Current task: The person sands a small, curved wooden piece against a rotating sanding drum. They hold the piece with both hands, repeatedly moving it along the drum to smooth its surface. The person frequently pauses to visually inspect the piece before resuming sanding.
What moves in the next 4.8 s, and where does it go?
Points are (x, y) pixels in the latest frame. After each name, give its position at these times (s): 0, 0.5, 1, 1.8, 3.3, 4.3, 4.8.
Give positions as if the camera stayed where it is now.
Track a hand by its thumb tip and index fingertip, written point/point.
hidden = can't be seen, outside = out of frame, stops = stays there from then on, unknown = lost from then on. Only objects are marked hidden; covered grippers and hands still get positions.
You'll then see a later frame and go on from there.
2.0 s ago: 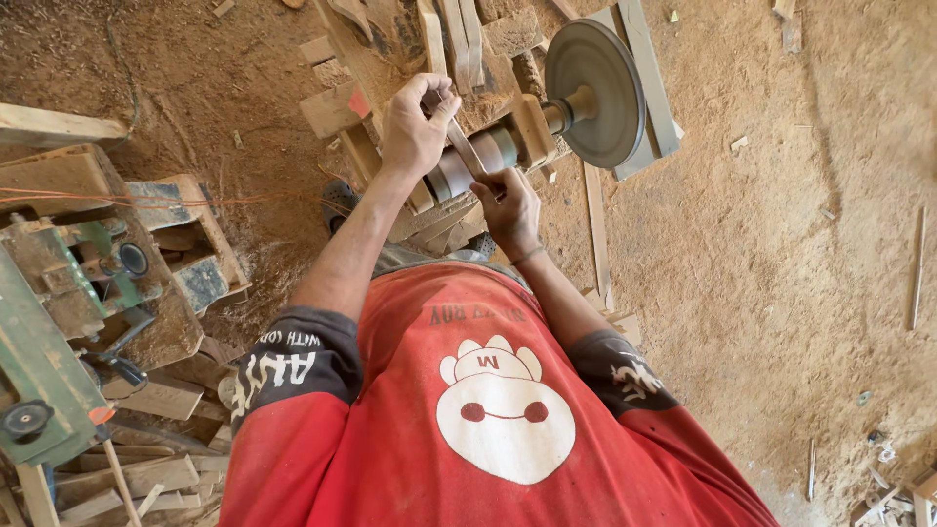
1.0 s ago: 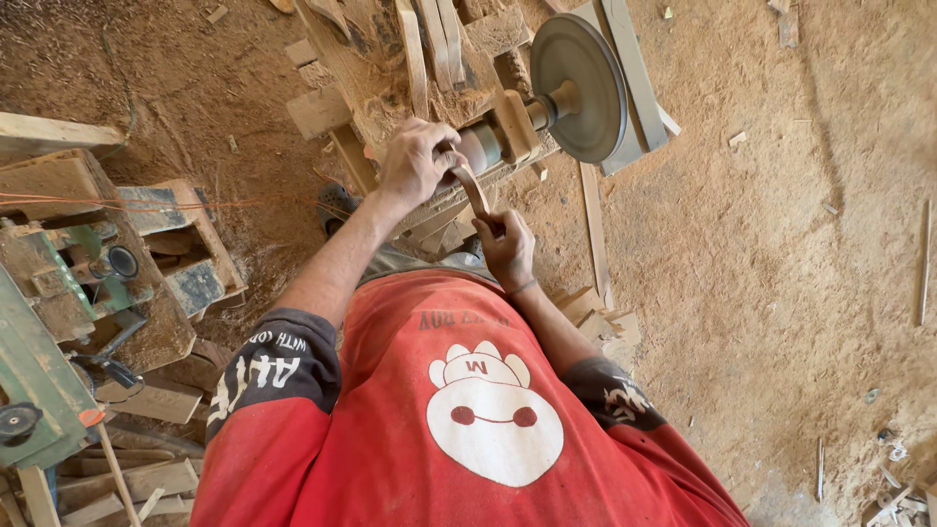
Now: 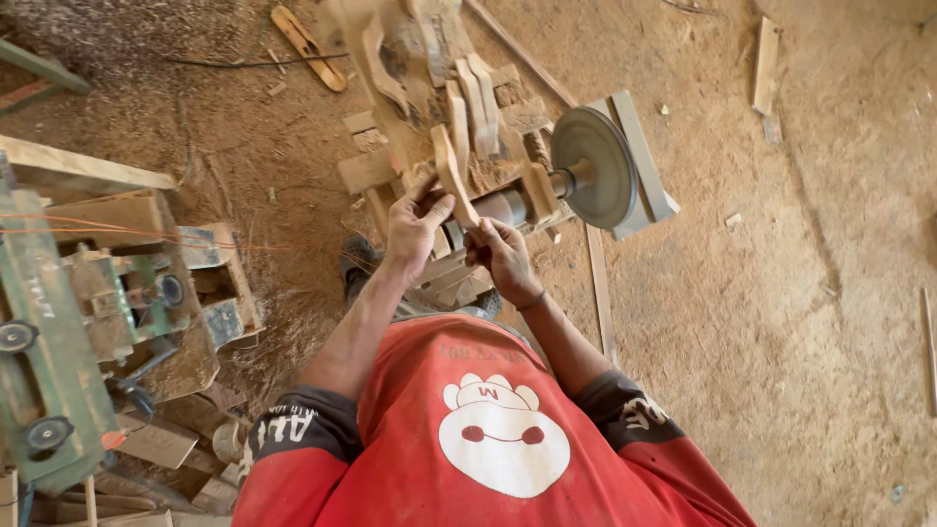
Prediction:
curved wooden piece: (451, 176) (441, 142) (458, 139) stops
curved wooden piece: (379, 70) (379, 70) (379, 70) (392, 40) (507, 214) (495, 189) (494, 176)
left hand: (448, 196)/(444, 170) (445, 147)/(439, 137) (432, 131)/(425, 130) (395, 52)/(355, 60) (463, 219)/(467, 212) (441, 172)/(436, 174) (443, 148)/(439, 149)
right hand: (485, 220)/(467, 230) (500, 252)/(498, 243) (511, 269)/(508, 263) (506, 271)/(507, 262) (498, 271)/(495, 259) (490, 229)/(495, 225) (487, 216)/(492, 212)

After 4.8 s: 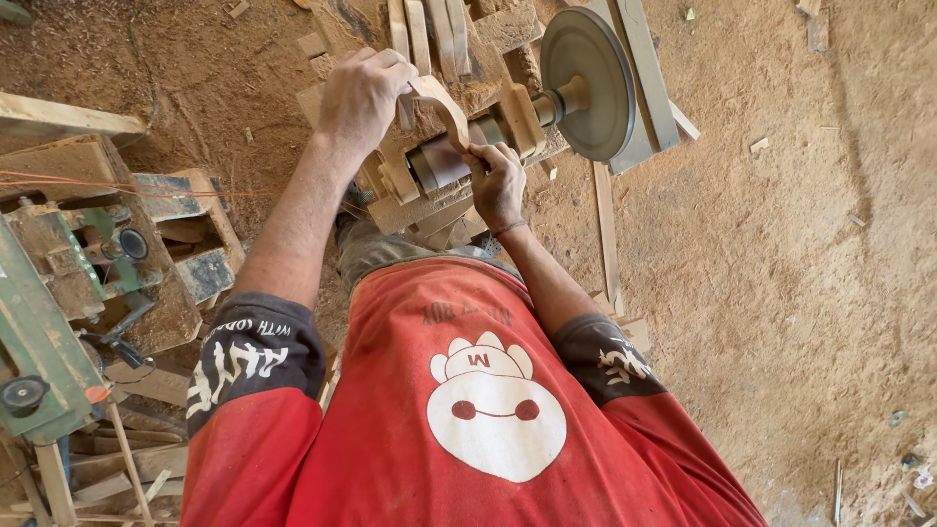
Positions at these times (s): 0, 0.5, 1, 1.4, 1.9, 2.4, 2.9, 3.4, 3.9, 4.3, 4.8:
curved wooden piece: (445, 102) (456, 121) (456, 134) (462, 149) (468, 160) (479, 180) (486, 189) (486, 193) (490, 205) (474, 158) (451, 116)
left hand: (412, 71)/(408, 73) (419, 92)/(422, 94) (419, 106)/(424, 108) (427, 119)/(427, 125) (446, 135)/(436, 138) (455, 140)/(448, 151) (472, 152)/(464, 159) (478, 156)/(479, 154) (484, 172)/(471, 178) (452, 110)/(449, 123) (420, 68)/(419, 82)
right hand: (467, 152)/(473, 147) (471, 171)/(477, 166) (472, 185)/(478, 179) (476, 200)/(481, 194) (480, 210)/(486, 203) (487, 225)/(490, 218) (491, 232)/(496, 225) (489, 236)/(494, 229) (492, 240)/(495, 235) (482, 202)/(486, 194) (467, 162)/(471, 155)

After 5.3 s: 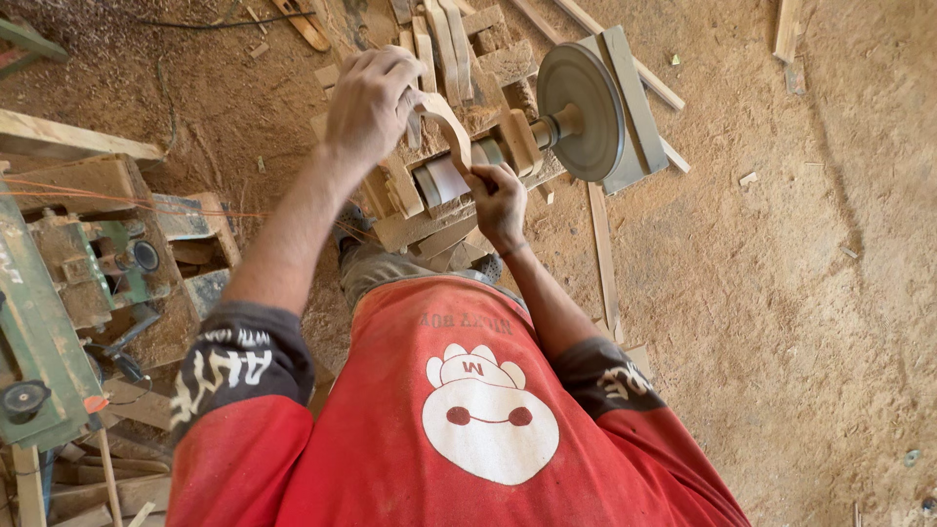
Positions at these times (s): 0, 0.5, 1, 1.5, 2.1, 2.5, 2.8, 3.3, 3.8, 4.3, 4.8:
curved wooden piece: (449, 123) (465, 131) (474, 161) (446, 154) (437, 140) (446, 154) (453, 162) (464, 185) (466, 195) (467, 206) (467, 211)
left hand: (422, 82)/(418, 62) (472, 177)/(484, 161) (467, 170)/(462, 142) (448, 118)/(440, 96) (442, 103)/(437, 76) (451, 122)/(447, 97) (463, 130)/(459, 106) (469, 163)/(464, 135) (464, 177)/(463, 151) (460, 184)/(457, 174) (466, 177)/(456, 188)
right hand: (469, 175)/(471, 170) (472, 225)/(477, 209) (486, 224)/(488, 213) (473, 193)/(478, 190) (464, 177)/(470, 172) (471, 190)/(478, 186) (474, 195)/(482, 194) (486, 212)/(492, 213) (492, 226)/(497, 224) (496, 239)/(501, 238) (498, 248)/(502, 246)

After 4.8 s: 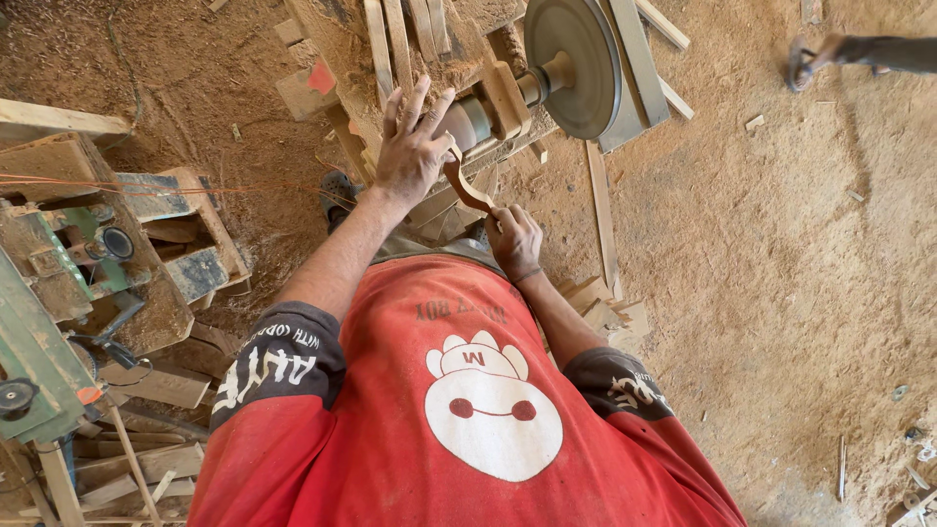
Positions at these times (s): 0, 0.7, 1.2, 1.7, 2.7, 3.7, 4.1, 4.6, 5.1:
curved wooden piece: (455, 177) (470, 197) (496, 149) (480, 137) (426, 125) (435, 112) (447, 132) (463, 154) (467, 164)
left hand: (452, 140)/(441, 153) (452, 159)/(454, 158) (491, 192)/(482, 156) (481, 193)/(472, 156) (407, 138)/(401, 123) (408, 104)/(401, 86) (420, 120)/(417, 107) (435, 131)/(432, 116) (444, 137)/(442, 126)
right hand: (489, 215)/(494, 212) (499, 224)/(503, 224) (493, 215)/(494, 203) (482, 223)/(478, 215) (455, 168)/(462, 158) (459, 162)/(462, 153) (466, 182)/(469, 173) (472, 196)/(476, 188) (475, 207)/(479, 200)

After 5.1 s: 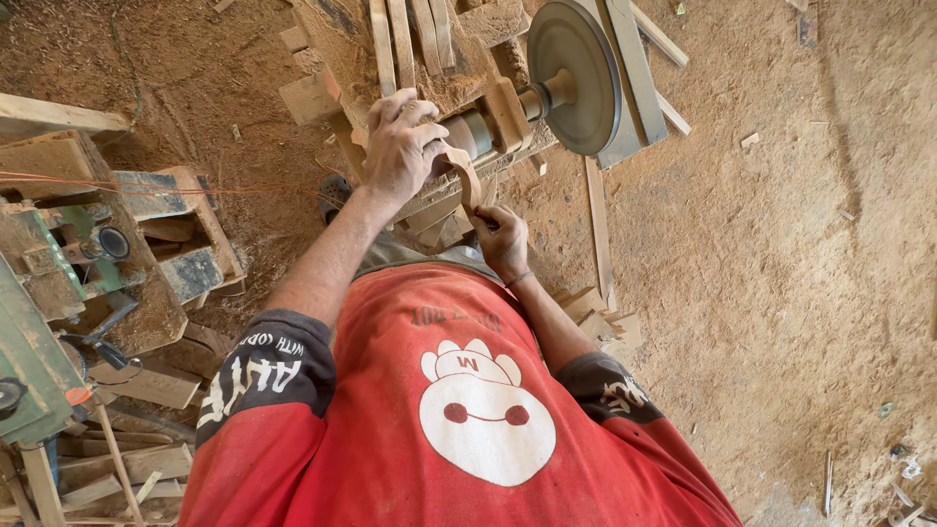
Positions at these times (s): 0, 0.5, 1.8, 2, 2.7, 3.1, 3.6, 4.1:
curved wooden piece: (467, 174) (472, 185) (462, 138) (457, 162) (431, 143) (448, 151) (448, 126) (445, 129)
left hand: (445, 147)/(443, 136) (451, 149)/(450, 150) (460, 156)/(468, 140) (452, 173)/(465, 129) (454, 186)/(441, 135) (451, 190)/(451, 145) (436, 111)/(426, 109) (427, 111)/(420, 105)
right hand: (473, 217)/(478, 210) (475, 231)/(481, 223) (481, 201)/(495, 188) (484, 218)/(502, 190) (473, 217)/(495, 199) (482, 221)/(480, 202) (459, 170)/(469, 158) (456, 169)/(464, 161)

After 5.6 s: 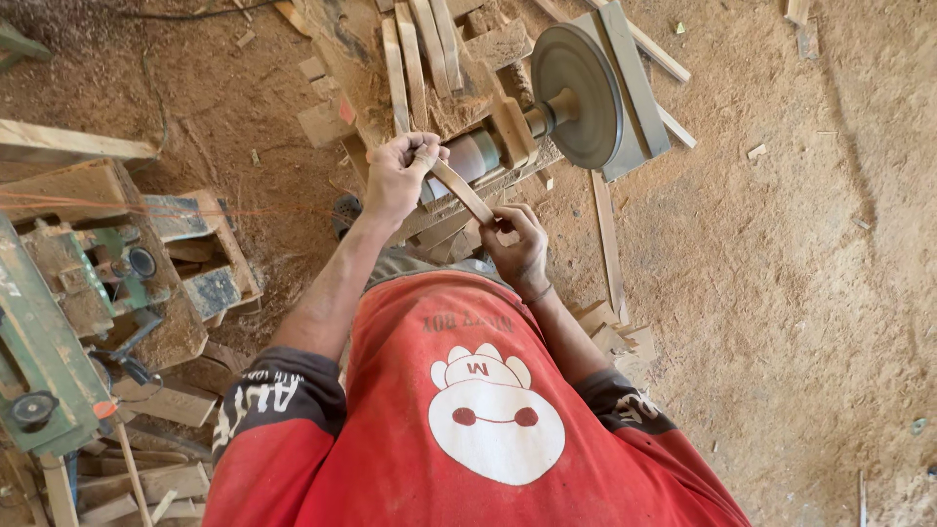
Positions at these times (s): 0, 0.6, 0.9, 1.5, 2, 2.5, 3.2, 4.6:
curved wooden piece: (460, 189) (464, 183) (457, 183) (434, 152) (432, 134) (433, 131) (443, 169) (443, 178)
left hand: (433, 144)/(439, 137) (449, 134)/(455, 134) (450, 135)/(454, 132) (434, 136)/(416, 108) (429, 132)/(413, 116) (434, 125)/(416, 112) (447, 171)/(437, 160) (444, 180)/(435, 179)
right hand: (483, 228)/(490, 213) (477, 228)/(482, 200) (484, 221)/(487, 204) (466, 186)/(466, 178) (465, 177)/(467, 169) (461, 176)/(463, 168) (468, 214)/(469, 207) (468, 222)/(470, 215)

